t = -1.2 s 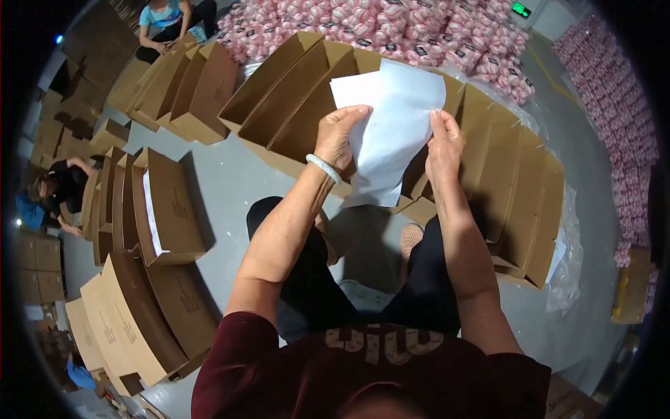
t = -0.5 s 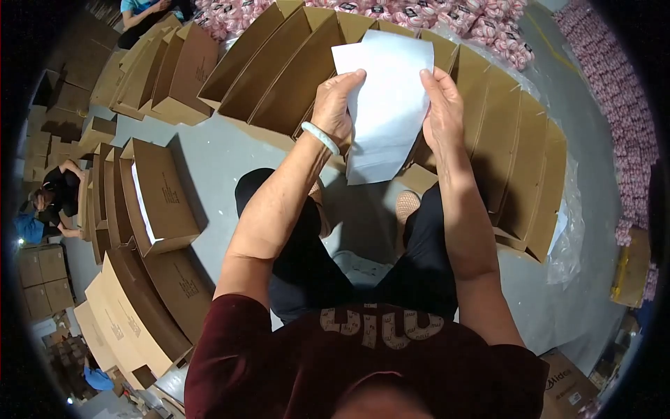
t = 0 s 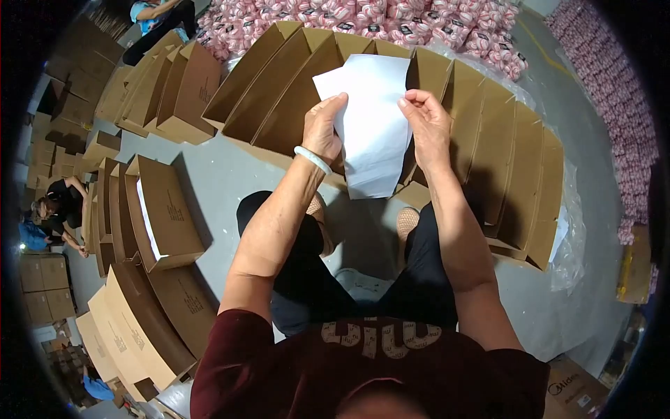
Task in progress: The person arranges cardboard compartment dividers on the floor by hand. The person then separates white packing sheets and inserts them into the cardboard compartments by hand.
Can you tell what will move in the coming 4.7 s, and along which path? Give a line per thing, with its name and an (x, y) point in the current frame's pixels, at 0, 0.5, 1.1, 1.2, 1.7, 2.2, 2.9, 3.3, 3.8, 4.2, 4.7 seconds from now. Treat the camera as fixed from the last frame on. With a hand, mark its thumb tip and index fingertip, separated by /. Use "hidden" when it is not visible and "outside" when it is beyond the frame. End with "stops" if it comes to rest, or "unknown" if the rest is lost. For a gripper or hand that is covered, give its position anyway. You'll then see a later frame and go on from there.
stack of white packing sheets: (364, 120) (350, 116) (300, 140) (290, 144) (258, 179) (306, 157) (311, 158) (286, 200) (269, 208) (282, 200) (319, 162)
single white packing sheet: (385, 124) (430, 91) (505, 159) (488, 163) (444, 165) (469, 160) (420, 144) (442, 152) (433, 162) (436, 146) (441, 177)
left hand: (346, 96)/(353, 94) (319, 91)/(328, 90) (255, 103)/(264, 102) (245, 107)/(255, 106) (201, 144)/(216, 138) (262, 146)/(273, 147) (275, 155)/(288, 148) (228, 192)/(241, 178) (220, 204)/(230, 189) (234, 197)/(246, 180) (299, 169)/(301, 146)
right hand: (402, 103)/(404, 94) (413, 98)/(416, 87) (506, 135)/(509, 115) (483, 132)/(482, 112) (444, 148)/(444, 148) (491, 137)/(490, 136) (441, 104)/(438, 104) (448, 141)/(451, 142) (451, 137)/(455, 137) (426, 157)/(432, 143) (446, 131)/(444, 131)

